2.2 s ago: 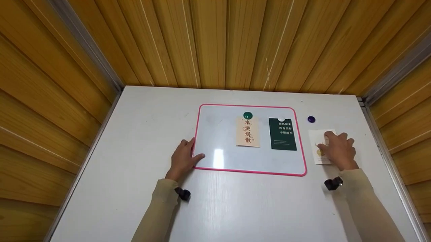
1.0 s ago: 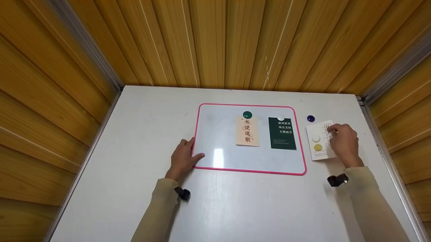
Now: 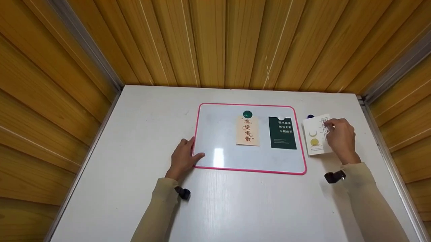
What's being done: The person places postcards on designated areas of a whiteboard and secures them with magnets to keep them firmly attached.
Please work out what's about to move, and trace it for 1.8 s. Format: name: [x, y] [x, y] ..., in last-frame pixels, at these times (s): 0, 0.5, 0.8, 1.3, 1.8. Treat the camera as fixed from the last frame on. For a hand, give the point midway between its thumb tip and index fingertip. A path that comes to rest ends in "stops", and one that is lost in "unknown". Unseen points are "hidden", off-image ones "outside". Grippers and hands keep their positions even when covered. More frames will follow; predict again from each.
white postcard with gold moon design: [319, 134] [309, 130] [301, 128] [289, 124] hidden
right hand: [332, 128] [322, 124] [314, 121] [301, 117] unknown

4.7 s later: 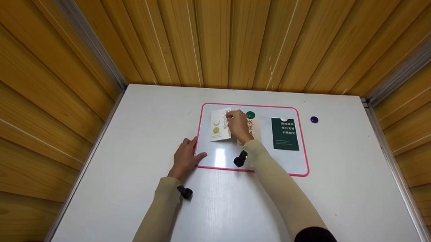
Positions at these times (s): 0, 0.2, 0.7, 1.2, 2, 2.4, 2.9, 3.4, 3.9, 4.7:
right hand: [231, 119] [230, 121] [226, 126] [224, 128] [225, 129] [225, 129] [226, 127] [225, 125] [223, 122] unknown

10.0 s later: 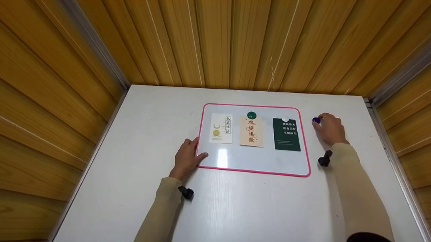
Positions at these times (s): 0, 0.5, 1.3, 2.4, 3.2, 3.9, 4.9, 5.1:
round dark blue magnet: [317, 120] [317, 120] [318, 119] [314, 117] [304, 112] [295, 109] [273, 105] [270, 105]
right hand: [319, 123] [319, 123] [320, 122] [317, 119] [307, 115] [297, 113] [277, 109] [272, 109]

